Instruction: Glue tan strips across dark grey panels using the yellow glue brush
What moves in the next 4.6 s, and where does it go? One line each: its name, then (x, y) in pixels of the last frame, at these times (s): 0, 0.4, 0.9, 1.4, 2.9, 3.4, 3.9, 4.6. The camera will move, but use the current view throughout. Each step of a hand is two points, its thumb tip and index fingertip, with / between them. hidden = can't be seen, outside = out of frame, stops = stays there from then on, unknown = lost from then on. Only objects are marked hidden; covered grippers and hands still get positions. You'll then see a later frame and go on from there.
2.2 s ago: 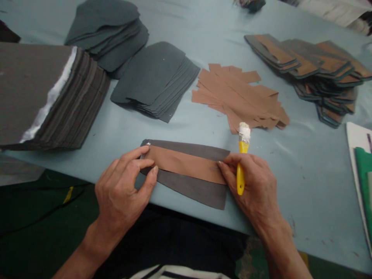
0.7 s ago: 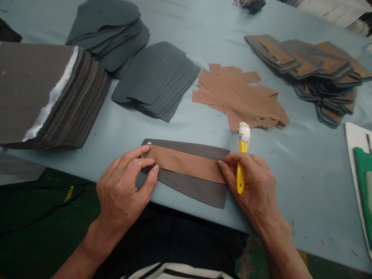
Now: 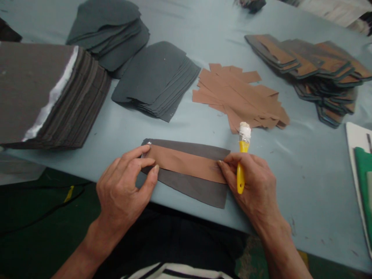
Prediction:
yellow glue brush: (242, 157) (243, 158) (243, 157) (242, 156) (228, 162) (253, 170) (251, 177) (231, 181)
left hand: (153, 166)/(154, 165) (154, 166)/(154, 165) (154, 166)/(154, 165) (154, 166)/(153, 165) (152, 164)/(152, 163) (151, 163)/(152, 164) (153, 162)/(153, 162) (151, 162)/(152, 157)
right hand: (222, 163)/(225, 165) (222, 163)/(225, 165) (222, 163)/(225, 166) (222, 163)/(225, 165) (207, 166)/(209, 170) (226, 174)/(232, 174) (225, 181)/(225, 181) (210, 187)/(211, 184)

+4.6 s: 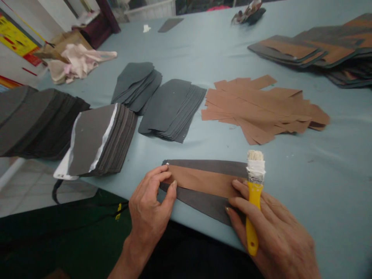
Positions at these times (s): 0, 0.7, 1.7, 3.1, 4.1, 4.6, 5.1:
left hand: (171, 181)/(171, 177) (167, 178)/(171, 172) (165, 179)/(163, 168) (159, 176)/(159, 166) (162, 172)/(161, 167) (161, 173)/(160, 167) (203, 206)/(196, 177)

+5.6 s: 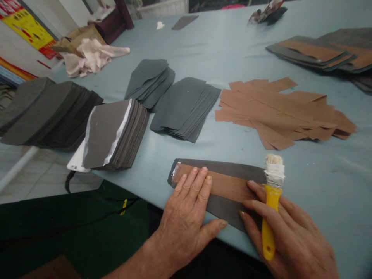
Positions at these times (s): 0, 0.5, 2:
left hand: (226, 222)/(212, 179) (211, 208)/(200, 172) (215, 203)/(217, 182)

